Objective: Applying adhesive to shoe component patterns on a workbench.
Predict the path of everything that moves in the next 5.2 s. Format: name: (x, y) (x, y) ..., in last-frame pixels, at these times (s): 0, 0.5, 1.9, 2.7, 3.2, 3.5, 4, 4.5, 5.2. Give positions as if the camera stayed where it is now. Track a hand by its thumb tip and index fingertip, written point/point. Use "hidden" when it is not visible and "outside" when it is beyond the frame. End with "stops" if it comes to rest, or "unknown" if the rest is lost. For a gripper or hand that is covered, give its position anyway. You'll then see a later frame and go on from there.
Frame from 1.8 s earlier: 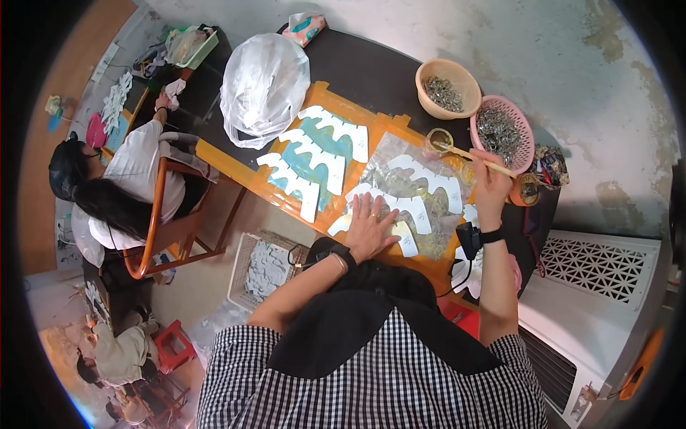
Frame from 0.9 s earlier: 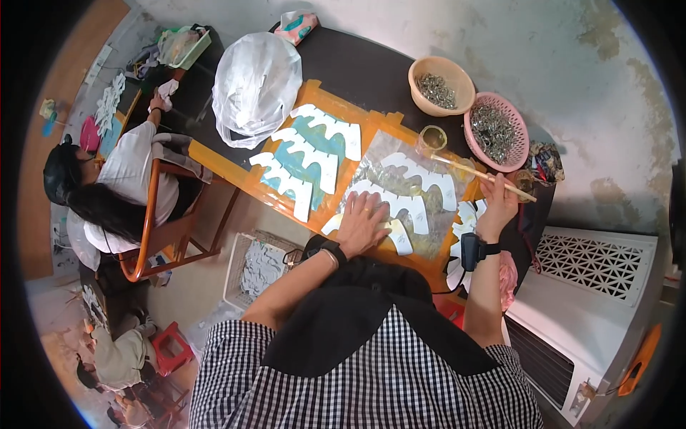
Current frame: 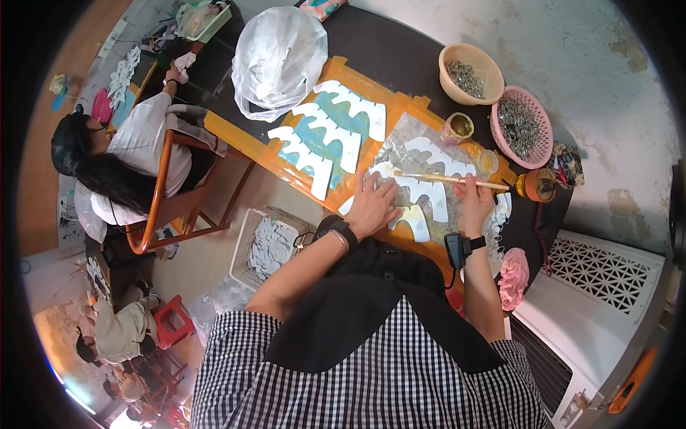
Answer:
wooden-handled glue brush: (451, 180) (449, 181) (442, 192) (434, 190) (445, 197) (453, 206) (501, 150) (512, 156) (466, 195)
right hand: (469, 175)/(467, 176) (465, 177)/(463, 177) (457, 199)/(458, 197) (445, 197)/(444, 194) (456, 204)/(455, 202) (462, 213)/(461, 210) (504, 155)/(502, 150) (515, 157)/(515, 154) (487, 195)/(484, 195)

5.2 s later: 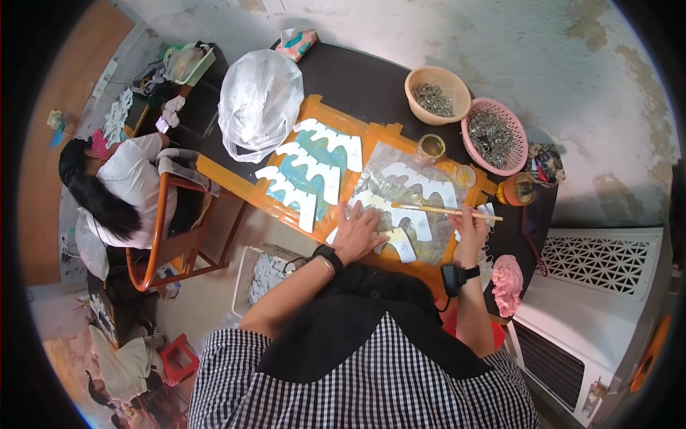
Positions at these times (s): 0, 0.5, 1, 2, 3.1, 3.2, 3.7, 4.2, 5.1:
wooden-handled glue brush: (447, 211) (452, 215) (452, 220) (460, 221) (492, 220) (496, 196) (473, 150) (495, 187) (464, 221)
right hand: (467, 208)/(464, 208) (469, 212)/(466, 212) (471, 216)/(469, 218) (475, 223)/(474, 221) (497, 221)/(498, 219) (507, 201)/(508, 198) (479, 150)/(479, 148) (510, 188)/(507, 188) (483, 217)/(482, 217)

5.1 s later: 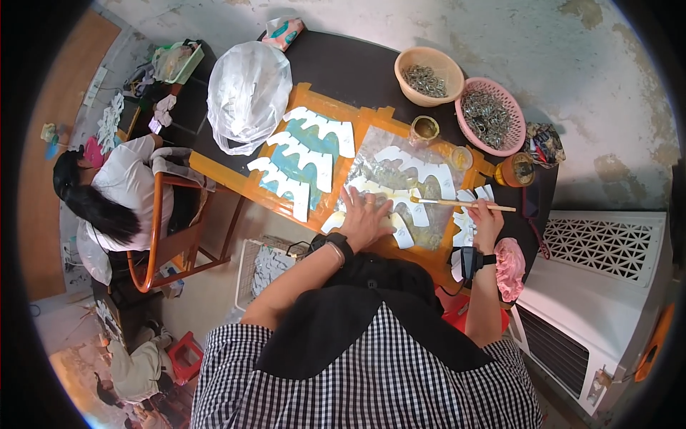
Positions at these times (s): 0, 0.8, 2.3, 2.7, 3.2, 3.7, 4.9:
wooden-handled glue brush: (463, 204) (463, 199) (451, 202) (461, 206) (465, 216) (447, 210) (425, 197)
right hand: (482, 199)/(481, 200) (480, 196)/(479, 197) (471, 202)/(468, 201) (479, 208)/(478, 207) (484, 218)/(483, 218) (465, 213)/(467, 211) (442, 204)/(445, 203)

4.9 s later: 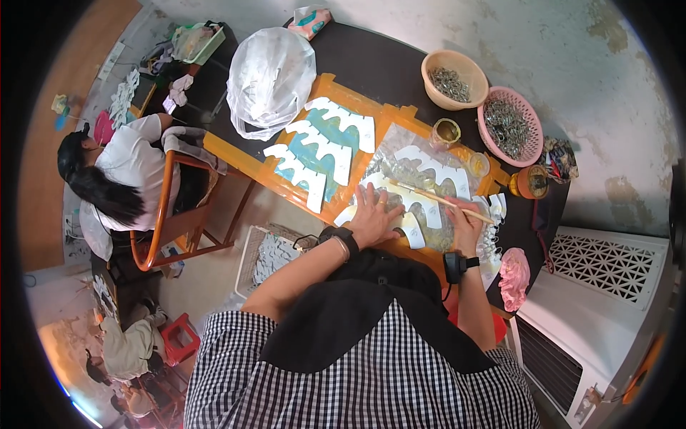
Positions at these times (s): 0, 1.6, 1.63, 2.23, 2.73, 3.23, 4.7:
wooden-handled glue brush: (439, 199) (422, 196) (425, 196) (424, 202) (472, 205) (512, 141) (494, 159)
left hand: (398, 236)/(402, 206) (396, 234)/(403, 205) (396, 234)/(403, 205) (396, 234)/(402, 205) (389, 233)/(404, 196) (384, 224)/(389, 198) (400, 186)/(403, 160)
right hand: (455, 208)/(458, 207) (432, 210)/(436, 222) (433, 209)/(437, 222) (436, 214)/(439, 225) (474, 216)/(477, 221) (524, 164)/(529, 165) (514, 172)/(513, 170)

